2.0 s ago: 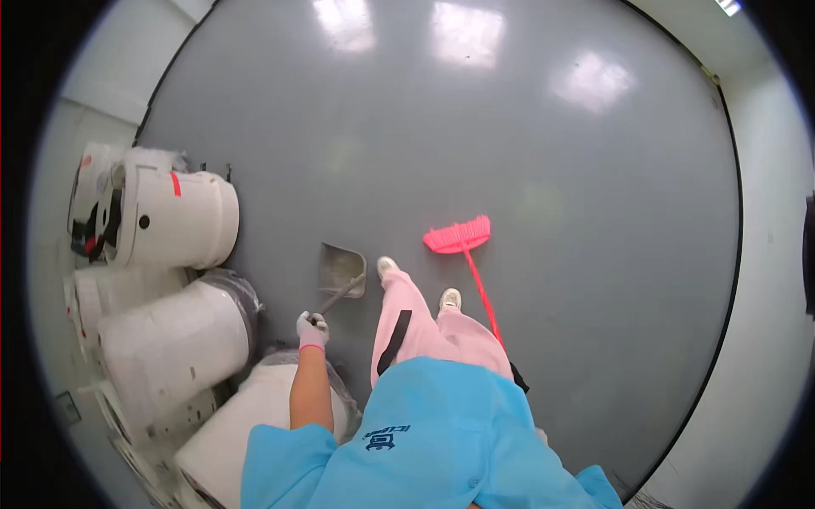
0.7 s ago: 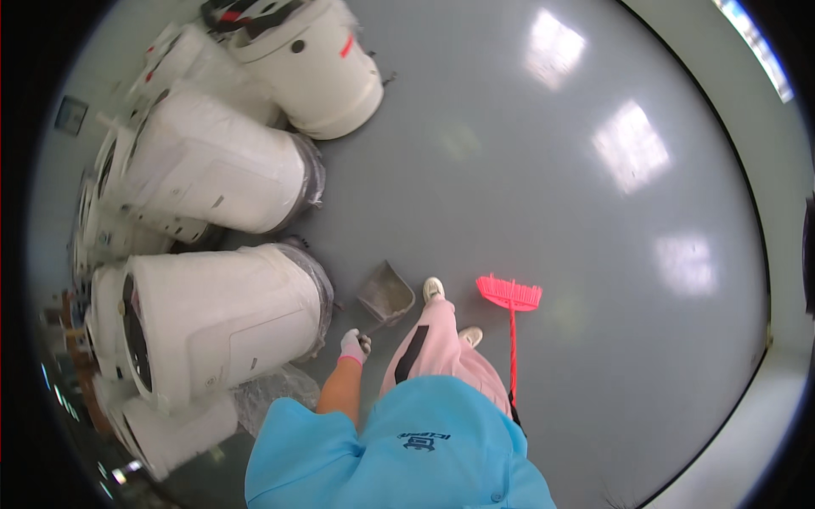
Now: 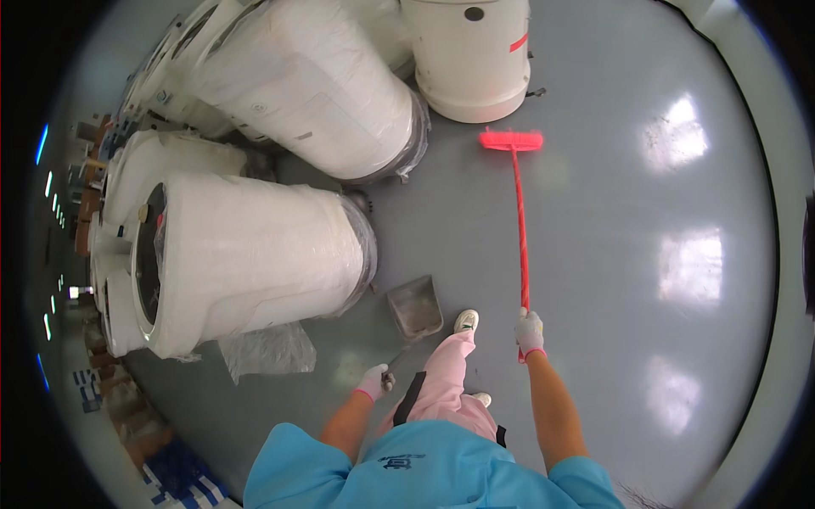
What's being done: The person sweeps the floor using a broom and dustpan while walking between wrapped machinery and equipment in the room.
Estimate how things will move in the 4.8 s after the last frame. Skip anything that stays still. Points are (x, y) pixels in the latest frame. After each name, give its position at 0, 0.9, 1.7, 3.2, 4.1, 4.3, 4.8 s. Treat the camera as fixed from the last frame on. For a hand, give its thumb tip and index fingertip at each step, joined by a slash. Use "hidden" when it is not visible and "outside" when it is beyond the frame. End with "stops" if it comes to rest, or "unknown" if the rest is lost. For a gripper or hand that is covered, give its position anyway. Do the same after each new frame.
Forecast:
red broom: (522, 229) (512, 391) (524, 484) (477, 503) (468, 488) (431, 485) (468, 487)
gray long-handled dustpan: (415, 310) (424, 368) (447, 406) (477, 432) (468, 416) (464, 416) (460, 407)
left hand: (384, 365)/(386, 370) (386, 404)/(385, 406) (399, 413)/(397, 415) (458, 427)/(451, 422) (439, 406)/(433, 400) (446, 412)/(434, 403) (421, 397)/(417, 391)
right hand: (524, 310)/(522, 326) (535, 464)/(536, 464) outside outside outside outside outside

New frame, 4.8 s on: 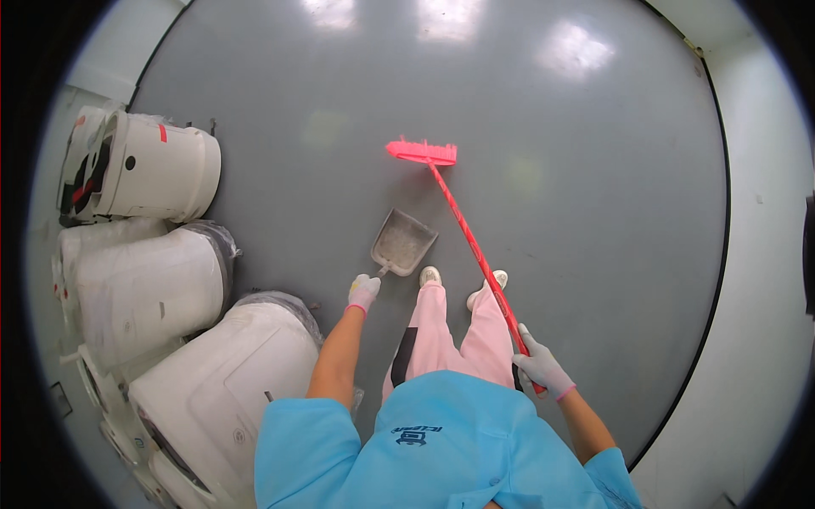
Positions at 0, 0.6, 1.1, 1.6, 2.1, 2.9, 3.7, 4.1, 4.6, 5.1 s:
red broom: (478, 251) (461, 294) (455, 312) (405, 272) (549, 364) (579, 306) (511, 410) (517, 394) (498, 446) (449, 407)
gray long-handled dustpan: (402, 246) (397, 250) (395, 261) (395, 296) (405, 357) (412, 364) (385, 389) (389, 418) (398, 447) (372, 447)
left hand: (373, 282)/(371, 286) (368, 289)/(367, 293) (369, 292)/(372, 298) (370, 352)/(372, 354) (374, 401)/(374, 404) (371, 412)/(369, 418) (369, 419)/(368, 423) (371, 444)/(372, 451) (381, 465)/(381, 471) (371, 473)/(373, 477)
right hand: (521, 363)/(527, 330) (540, 404)/(539, 373) (529, 406)/(526, 378) (479, 322)/(472, 302) (588, 434)/(591, 428) (552, 359)/(546, 370) (504, 489)/(506, 492) (516, 438)/(514, 445) outside (494, 464)/(499, 464)

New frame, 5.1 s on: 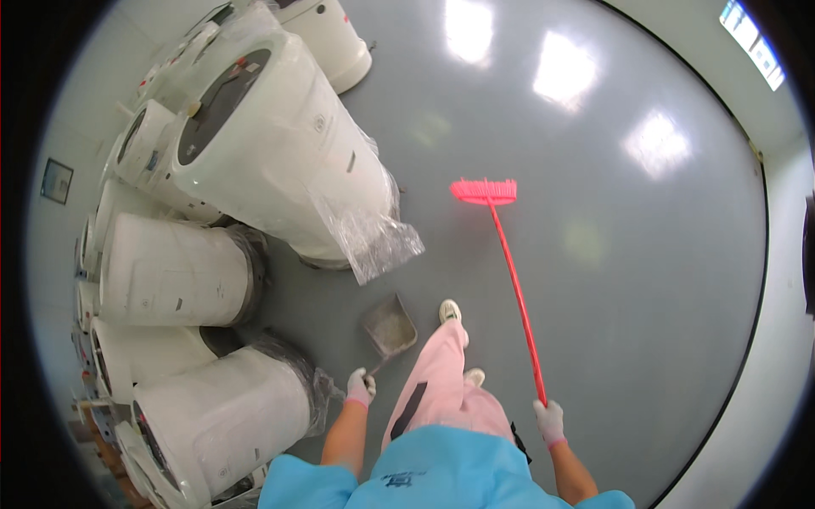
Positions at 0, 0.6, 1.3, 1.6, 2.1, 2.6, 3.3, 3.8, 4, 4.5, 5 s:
red broom: (518, 293) (450, 192) (487, 312) (524, 352) (484, 364) (357, 331) (404, 325) (486, 349) (511, 368) (504, 323) (517, 384)
gray long-handled dustpan: (391, 328) (387, 320) (397, 342) (400, 375) (388, 418) (358, 403) (355, 394) (364, 396) (366, 395) (370, 392) (368, 400)
left hand: (364, 369)/(364, 375) (363, 384)/(365, 386) (383, 407)/(384, 411) (385, 431)/(387, 436) (392, 454)/(394, 456) (365, 456)/(368, 457) (357, 451)/(360, 453) (351, 441)/(356, 443) (353, 431)/(359, 432) (356, 436)/(361, 437) (364, 458)/(369, 458)
right hand: (538, 403)/(540, 411) (489, 259)/(497, 267) (559, 387)/(565, 384) (603, 417)/(609, 413) (602, 416)/(605, 410) (442, 359)/(456, 357) (481, 358)/(489, 354) (559, 409)/(564, 408) (582, 432)/(585, 435) (539, 372)/(538, 366) (594, 454)/(593, 446)

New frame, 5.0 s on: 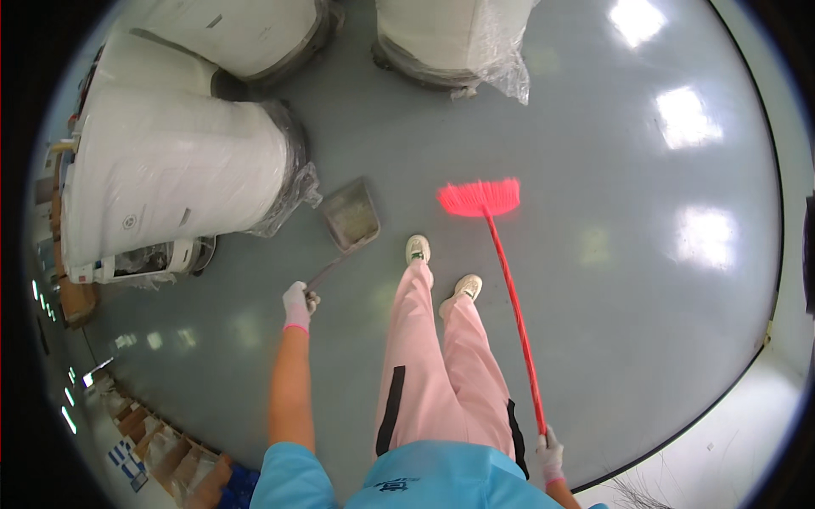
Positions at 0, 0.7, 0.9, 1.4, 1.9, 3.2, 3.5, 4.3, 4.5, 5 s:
red broom: (516, 305) (519, 293) (555, 323) (425, 209) (398, 196) outside outside outside (313, 13) (319, 66)
gray long-handled dustpan: (352, 218) (356, 244) (357, 242) (347, 242) (320, 243) stops
left hand: (301, 285)/(308, 289) (324, 338)/(328, 340) (327, 334)/(331, 336) (302, 327)/(305, 329) (267, 306)/(270, 309) outside (330, 22)/(336, 31) (288, 35)/(287, 46) (278, 66)/(276, 81) (282, 150)/(285, 169)
right hand: (542, 434)/(544, 424) (584, 387)/(587, 375) (605, 428)/(608, 419) (499, 318)/(502, 305) (475, 299)/(481, 296) (347, 20)/(355, 18) (339, 25)/(343, 29) (464, 104)/(467, 114) (425, 77)/(431, 85) (468, 81)/(469, 91)

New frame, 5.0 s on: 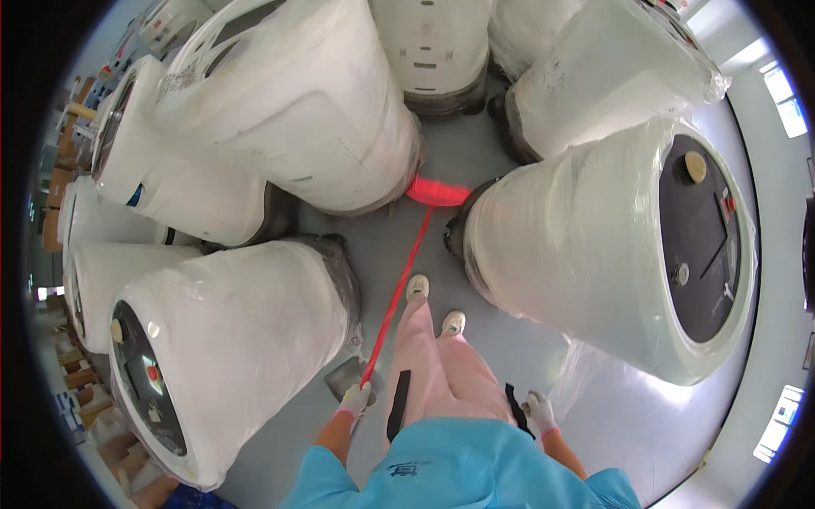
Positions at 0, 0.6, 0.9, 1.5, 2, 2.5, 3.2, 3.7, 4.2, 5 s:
red broom: (404, 280) (376, 361) (368, 371) (358, 361) (386, 410) (442, 480) (447, 424) (463, 450) (440, 500) outside
left hand: (366, 384)/(362, 392) (359, 465)/(357, 470) (346, 477)/(343, 480) (340, 438)/(339, 441) (388, 459)/(388, 465) outside (446, 462)/(444, 467) (435, 500)/(428, 500) outside outside
right hand: (530, 396)/(526, 393) (542, 388)/(539, 382) (527, 395)/(525, 388) (506, 476)/(507, 469) (532, 472)/(533, 462) (564, 503)/(560, 502) outside outside outside outside

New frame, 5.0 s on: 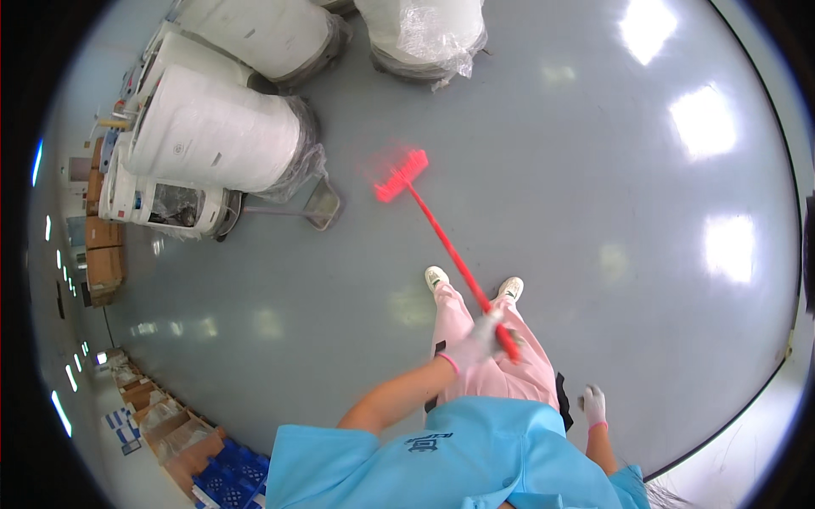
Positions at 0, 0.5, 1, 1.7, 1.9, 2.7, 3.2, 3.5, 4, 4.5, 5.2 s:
red broom: (452, 252) (537, 277) (519, 238) (558, 323) (519, 291) (630, 293) (532, 279) (466, 297) (453, 302) (455, 297) (453, 294)
left hand: (510, 308)/(511, 315) (568, 332)/(579, 355) (378, 336)/(392, 342) (380, 348)/(387, 352) (377, 346)/(384, 351) (358, 350)/(363, 354) (250, 230)/(256, 235) (246, 192)/(244, 197) (252, 200)/(242, 209) (255, 198)/(264, 209) (276, 196)/(282, 207)
right hand: (591, 392)/(587, 389) (557, 284)/(545, 292) (537, 277)/(537, 289) (602, 406)/(604, 413) (569, 345)/(574, 355) (687, 346)/(694, 354) (506, 361)/(496, 377) (420, 368)/(404, 379) (408, 368)/(394, 378) (415, 369)/(401, 380) (416, 373)/(399, 384)

